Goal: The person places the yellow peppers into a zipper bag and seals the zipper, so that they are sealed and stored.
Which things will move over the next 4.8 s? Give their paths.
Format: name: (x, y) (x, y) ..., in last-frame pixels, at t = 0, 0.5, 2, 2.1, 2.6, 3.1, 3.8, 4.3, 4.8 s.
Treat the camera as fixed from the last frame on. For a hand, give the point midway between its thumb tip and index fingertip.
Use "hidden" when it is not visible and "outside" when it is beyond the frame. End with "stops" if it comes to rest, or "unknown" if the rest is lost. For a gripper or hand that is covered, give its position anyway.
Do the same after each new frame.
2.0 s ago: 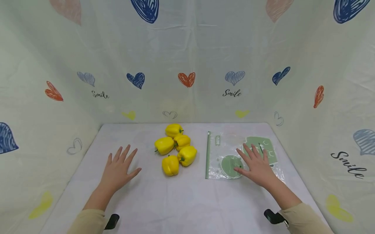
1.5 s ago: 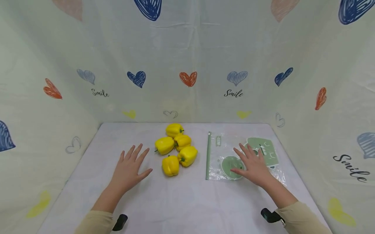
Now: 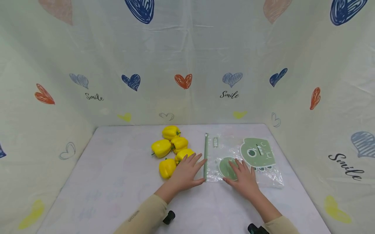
left hand: (205, 171) (214, 173) stops
right hand: (226, 172) (225, 173) (235, 186) (236, 186) (243, 187) (235, 183) (224, 186) stops

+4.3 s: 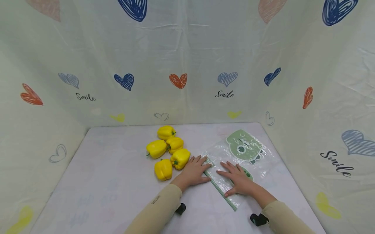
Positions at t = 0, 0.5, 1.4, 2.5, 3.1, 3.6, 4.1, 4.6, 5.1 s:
clear zipper bag with green cartoon print: (236, 163) (236, 163) (237, 163) (236, 162) (235, 160) (234, 156) (235, 151) stops
right hand: (219, 186) (218, 183) (220, 183) (226, 184) (226, 180) (223, 174) (222, 167) (220, 165) (216, 166)

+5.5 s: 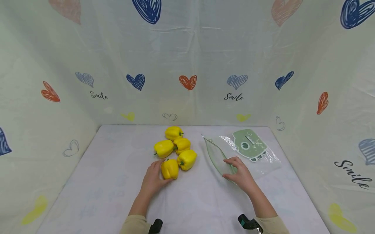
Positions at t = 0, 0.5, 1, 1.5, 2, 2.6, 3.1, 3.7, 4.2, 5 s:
yellow bell pepper: (169, 169) (170, 169) (169, 167) (183, 163) (199, 163) (208, 161) (210, 160) (214, 161) (217, 161) (222, 163)
left hand: (166, 171) (166, 172) (166, 169) (179, 166) (196, 166) (206, 163) (208, 162) (211, 163) (215, 163) (219, 164)
right hand: (222, 169) (222, 170) (222, 169) (222, 170) (222, 171) (221, 173) (221, 172) (222, 169) (224, 169) (233, 165)

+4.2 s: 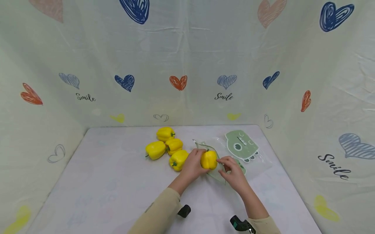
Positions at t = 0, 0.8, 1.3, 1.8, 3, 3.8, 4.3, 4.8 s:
clear zipper bag with green cartoon print: (233, 155) (235, 157) (238, 156) (238, 157) (226, 152) stops
yellow bell pepper: (209, 160) (214, 162) (217, 167) (217, 168) (209, 162) (214, 157) stops
left hand: (207, 162) (211, 163) (214, 168) (215, 170) (207, 164) (211, 157) stops
right hand: (216, 168) (225, 163) (229, 171) (231, 178) (223, 168) stops

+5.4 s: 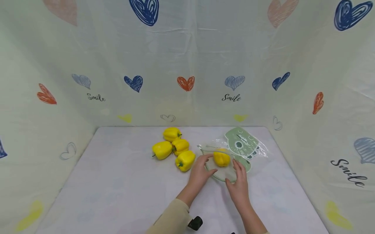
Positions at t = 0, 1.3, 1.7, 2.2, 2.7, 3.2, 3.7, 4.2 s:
yellow bell pepper: (186, 161) (186, 160) (186, 160) (186, 159) (194, 158) (199, 162) (205, 165) (207, 164)
left hand: (214, 164) (182, 162) (182, 163) (182, 161) (189, 161) (195, 164) (202, 167) (204, 166)

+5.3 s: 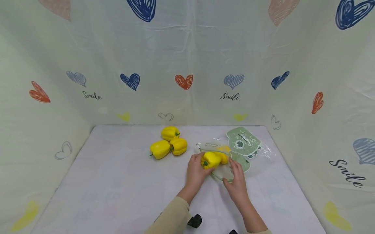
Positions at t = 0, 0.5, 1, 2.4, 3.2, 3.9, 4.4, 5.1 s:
clear zipper bag with green cartoon print: (234, 153) (235, 153) (237, 153) (238, 153) (228, 150) stops
yellow bell pepper: (211, 160) (215, 158) (217, 155) (219, 154) (213, 158) (213, 161) stops
left hand: (208, 162) (212, 159) (214, 157) (215, 156) (210, 160) (209, 164) stops

